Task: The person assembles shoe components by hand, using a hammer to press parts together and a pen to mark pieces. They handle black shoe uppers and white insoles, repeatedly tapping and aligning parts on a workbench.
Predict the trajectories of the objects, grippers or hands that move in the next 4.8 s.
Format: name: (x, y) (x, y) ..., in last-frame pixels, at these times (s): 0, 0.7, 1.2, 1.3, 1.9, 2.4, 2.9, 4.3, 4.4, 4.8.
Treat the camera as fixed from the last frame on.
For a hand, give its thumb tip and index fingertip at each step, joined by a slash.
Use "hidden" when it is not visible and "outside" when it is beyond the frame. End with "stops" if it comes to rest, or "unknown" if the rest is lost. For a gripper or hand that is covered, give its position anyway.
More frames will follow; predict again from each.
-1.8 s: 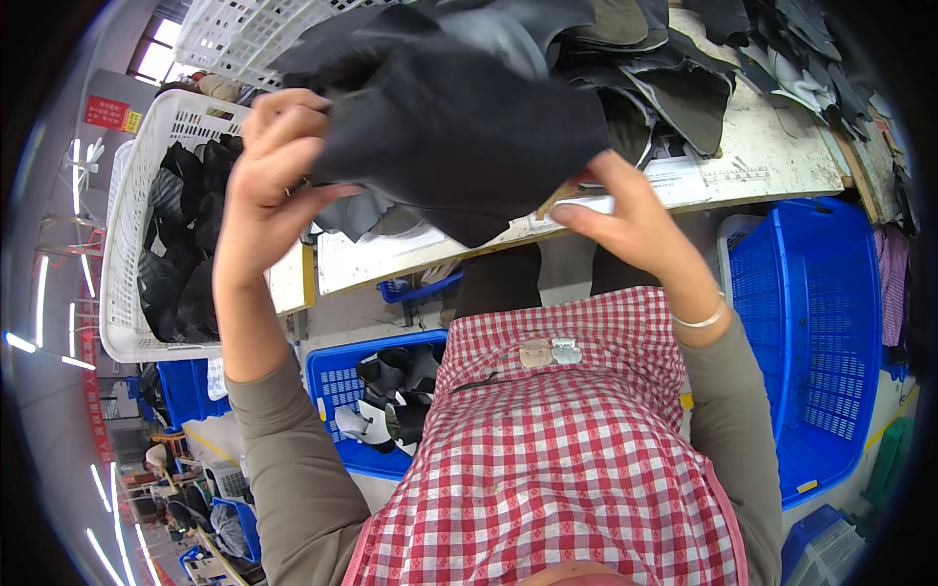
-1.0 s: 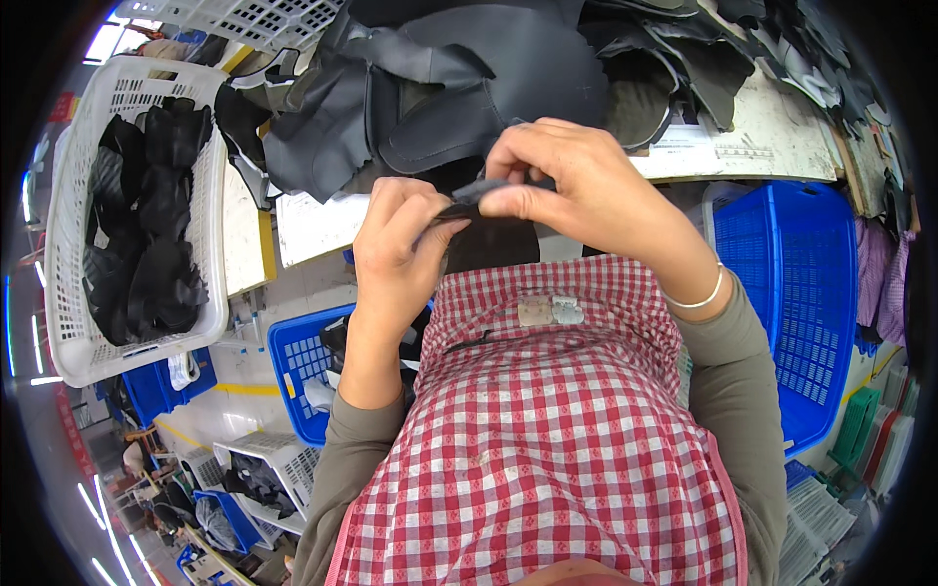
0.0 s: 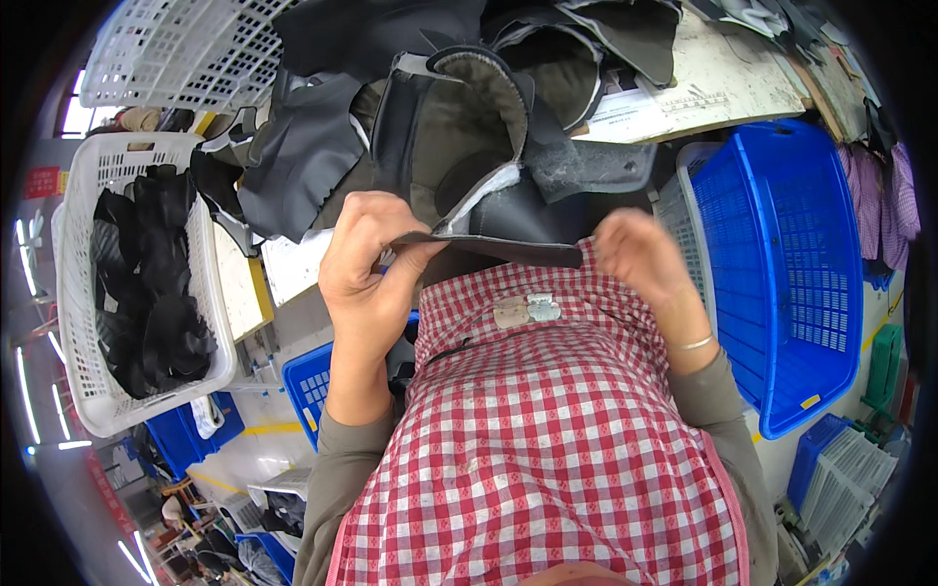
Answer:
black leather shoe upper: (484, 158) (510, 147) (507, 154) (506, 158) (499, 161) (474, 147) (459, 131) (498, 175) (480, 162) (466, 147)
left hand: (437, 248)/(422, 235) (443, 249)/(456, 231) (449, 256)/(459, 238) (449, 253)/(463, 230) (467, 266)/(473, 221) (446, 238)/(456, 203) (418, 207)/(442, 187) (490, 294)/(538, 275) (490, 289)/(526, 257) (475, 252)/(483, 227)
right hand: (627, 222)/(598, 219) (656, 154)/(604, 130) (550, 199)/(532, 180) (548, 203)/(533, 187) (545, 207)/(533, 195) (560, 223)/(524, 189) (506, 196)/(490, 179) (530, 196)/(526, 206) (503, 191)/(510, 205) (503, 181)/(518, 195)

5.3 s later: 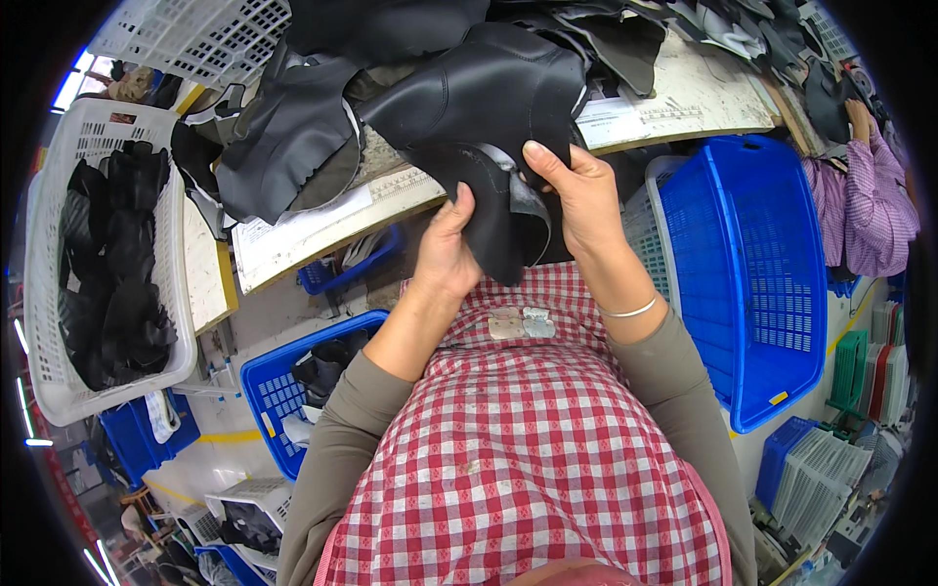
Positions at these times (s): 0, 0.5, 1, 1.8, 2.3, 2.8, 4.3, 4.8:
black leather shoe upper: (484, 132) (490, 153) (501, 244) (525, 243) (520, 256) (518, 258) (522, 282) (519, 273)
left hand: (461, 179)/(491, 171) (398, 212)/(405, 211) (468, 299)/(494, 295) (510, 292)/(518, 280) (509, 297)/(524, 278) (509, 298)/(522, 281) (476, 260)/(507, 258) (479, 259)/(501, 258)
right hand: (526, 150)/(521, 148) (540, 170)/(540, 160) (546, 298)/(553, 291) (544, 297)/(546, 283) (540, 292)/(557, 287) (539, 294)/(555, 291) (535, 295)/(535, 289) (515, 297)/(526, 293)

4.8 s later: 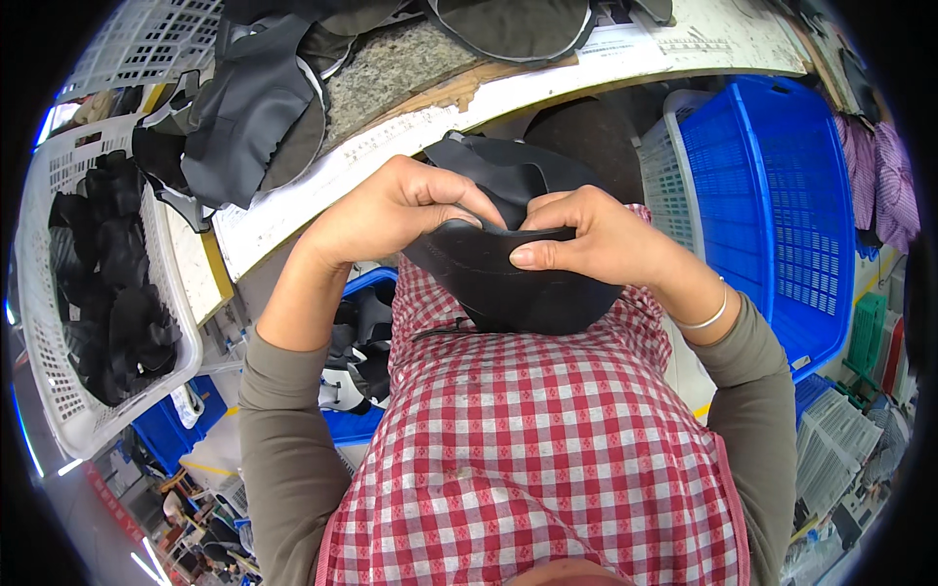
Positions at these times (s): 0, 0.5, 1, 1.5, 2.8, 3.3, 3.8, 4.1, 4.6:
left hand: (465, 226)/(493, 222) (474, 242)/(461, 207) (479, 246)/(458, 219) (478, 239)/(459, 222) (484, 243)/(457, 221) (488, 243)/(467, 220) (504, 247)/(470, 219) (515, 255)/(486, 228) (502, 262)/(485, 244)
right hand: (511, 268)/(526, 259) (512, 259)/(519, 249) (483, 244)/(517, 237) (490, 244)/(530, 235) (500, 211)/(515, 218) (494, 186)/(508, 210) (502, 193)/(525, 207) (498, 211)/(516, 230) (495, 204)/(506, 228)

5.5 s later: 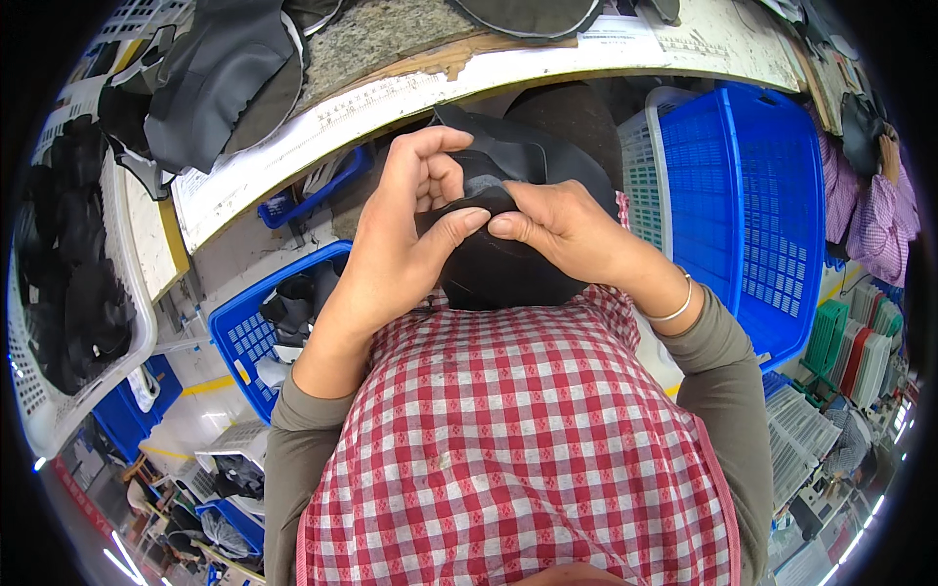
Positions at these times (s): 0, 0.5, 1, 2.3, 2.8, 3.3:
black leather shoe upper: (513, 212) (501, 211) (496, 217) (503, 217) (299, 239) (540, 192)
left hand: (481, 216)/(468, 143) (481, 231)/(468, 200) (480, 227)/(458, 214) (460, 230)/(452, 205) (189, 109)/(218, 109) (402, 246)/(418, 121)
right hand: (489, 226)/(503, 219) (493, 215)/(510, 207) (485, 211)/(505, 208) (498, 252)/(514, 222) (551, 152)/(550, 58) (610, 191)/(612, 160)

